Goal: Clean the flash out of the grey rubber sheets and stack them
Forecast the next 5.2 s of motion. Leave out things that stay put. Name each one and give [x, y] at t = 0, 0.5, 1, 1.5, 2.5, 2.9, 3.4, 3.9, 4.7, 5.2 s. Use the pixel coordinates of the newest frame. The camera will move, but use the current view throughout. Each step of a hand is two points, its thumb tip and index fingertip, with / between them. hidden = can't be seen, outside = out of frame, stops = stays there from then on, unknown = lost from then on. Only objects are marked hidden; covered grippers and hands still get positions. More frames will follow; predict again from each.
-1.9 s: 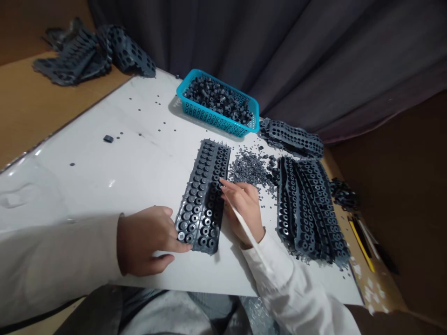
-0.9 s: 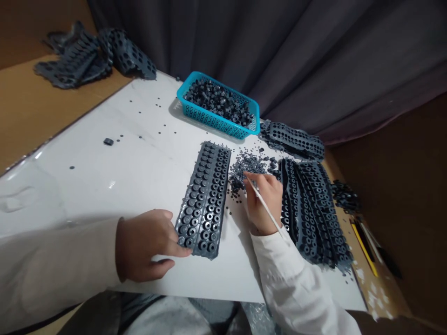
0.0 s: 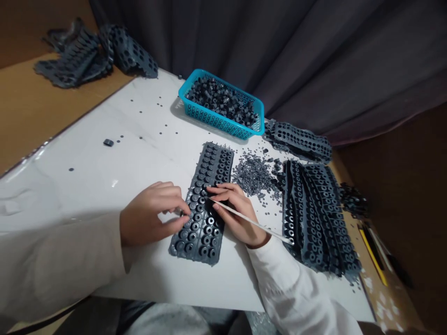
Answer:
thin white stick tool: [251, 221] [237, 235] [245, 220] [236, 228] [242, 209] [254, 200] [266, 186] [242, 198] [243, 186] [240, 185]
left hand: [186, 215]/[187, 219] [170, 256]/[183, 260] [168, 258]/[185, 263] [166, 259]/[185, 264] [167, 261]/[187, 263] [168, 262]/[187, 264] [169, 260]/[186, 267] [169, 264]/[185, 266] stops
right hand: [215, 204]/[212, 203] [219, 194]/[214, 192] [214, 199]/[210, 196] [217, 191]/[212, 187] [215, 188]/[211, 187] [234, 172]/[230, 170] [230, 175]/[228, 176] [216, 181]/[212, 180] [217, 175]/[214, 175] [221, 166]/[215, 165]

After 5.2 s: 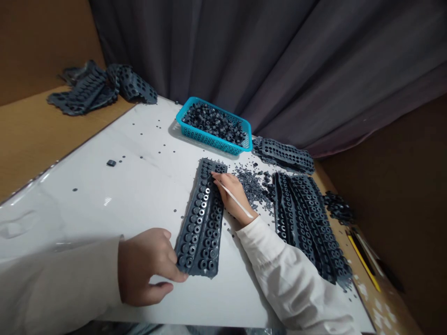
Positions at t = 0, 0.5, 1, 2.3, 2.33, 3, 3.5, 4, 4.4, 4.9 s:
thin white stick tool: [234, 198] [239, 192] [233, 206] [236, 187] [235, 187] [235, 187] [242, 178] [233, 182] [236, 174] [229, 176]
right hand: [216, 181]/[210, 180] [215, 183]/[212, 182] [213, 190]/[207, 189] [215, 176]/[211, 176] [214, 176]/[211, 176] [214, 173]/[210, 174] [217, 170]/[215, 169] [216, 167]/[211, 165] [214, 166]/[211, 165] [211, 165]/[207, 163]

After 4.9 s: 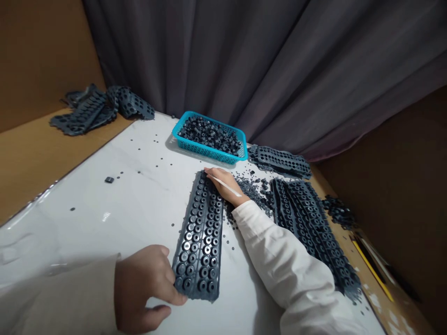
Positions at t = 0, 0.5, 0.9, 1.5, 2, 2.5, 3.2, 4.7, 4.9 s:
thin white stick tool: [226, 186] [245, 194] [267, 220] outside outside outside outside [239, 312] [240, 316]
left hand: [165, 307]/[187, 305] [165, 306]/[186, 305] [165, 303]/[186, 305] [162, 297]/[174, 305] [162, 300]/[174, 305] [162, 297]/[177, 304] stops
right hand: [208, 176]/[203, 174] [227, 181]/[224, 181] [229, 212]/[226, 213] [189, 319]/[183, 314] [184, 309]/[183, 309] [187, 304]/[185, 297] [190, 291]/[184, 285] [195, 283]/[191, 278] [193, 283]/[190, 276]

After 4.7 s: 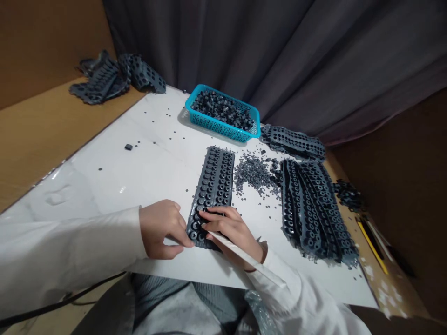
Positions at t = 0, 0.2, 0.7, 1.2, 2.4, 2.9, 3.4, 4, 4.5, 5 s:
thin white stick tool: [246, 258] [247, 260] [240, 266] [244, 245] [242, 239] [246, 222] [241, 234] [244, 206] [234, 235] [239, 228]
right hand: [208, 235]/[204, 231] [206, 235]/[204, 230] [211, 219]/[205, 217] [207, 223]/[204, 221] [207, 217]/[205, 215] [218, 199]/[215, 197] [210, 202]/[206, 203] [211, 195]/[208, 195] [208, 203]/[206, 201] [209, 202]/[208, 201]

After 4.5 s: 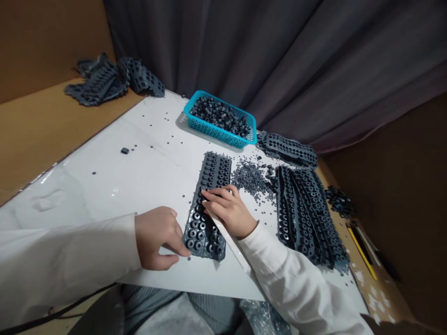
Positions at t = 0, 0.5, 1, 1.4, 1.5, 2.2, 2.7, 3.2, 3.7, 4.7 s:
thin white stick tool: [230, 242] [236, 235] [239, 222] [242, 214] [242, 214] [241, 211] [255, 213] [246, 203] [249, 206] [262, 202]
left hand: [175, 255]/[190, 259] [174, 255]/[191, 260] [174, 255]/[191, 259] [185, 245]/[192, 251] [186, 246]/[192, 250] [188, 253]/[188, 260] [197, 196]/[197, 195] [201, 195]/[199, 197] stops
right hand: [205, 209]/[204, 207] [207, 208]/[205, 207] [220, 191]/[213, 188] [213, 200]/[209, 198] [213, 200]/[209, 198] [221, 186]/[214, 182] [222, 194]/[219, 191] [216, 199]/[212, 197] [215, 200]/[212, 198] [228, 193]/[226, 189]

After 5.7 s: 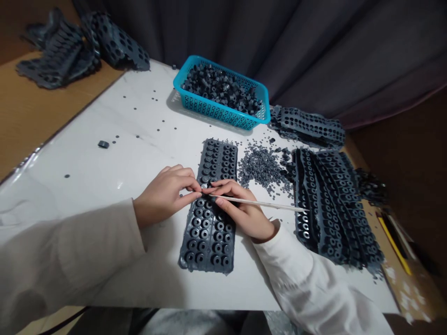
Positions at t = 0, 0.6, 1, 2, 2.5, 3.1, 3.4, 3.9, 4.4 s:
thin white stick tool: [258, 203] [259, 212] [261, 213] [261, 216] [249, 226] [252, 221] [246, 219] [238, 229] [265, 203]
left hand: [201, 192]/[197, 195] [201, 192]/[198, 195] [201, 193]/[198, 196] [196, 196]/[195, 192] [196, 196]/[201, 183] stops
right hand: [217, 201]/[213, 199] [218, 202]/[214, 201] [219, 202]/[214, 201] [224, 197]/[219, 194] [214, 205]/[210, 202] [221, 188]/[213, 185] [211, 197]/[207, 194] [211, 194]/[203, 187] [230, 180]/[224, 175]

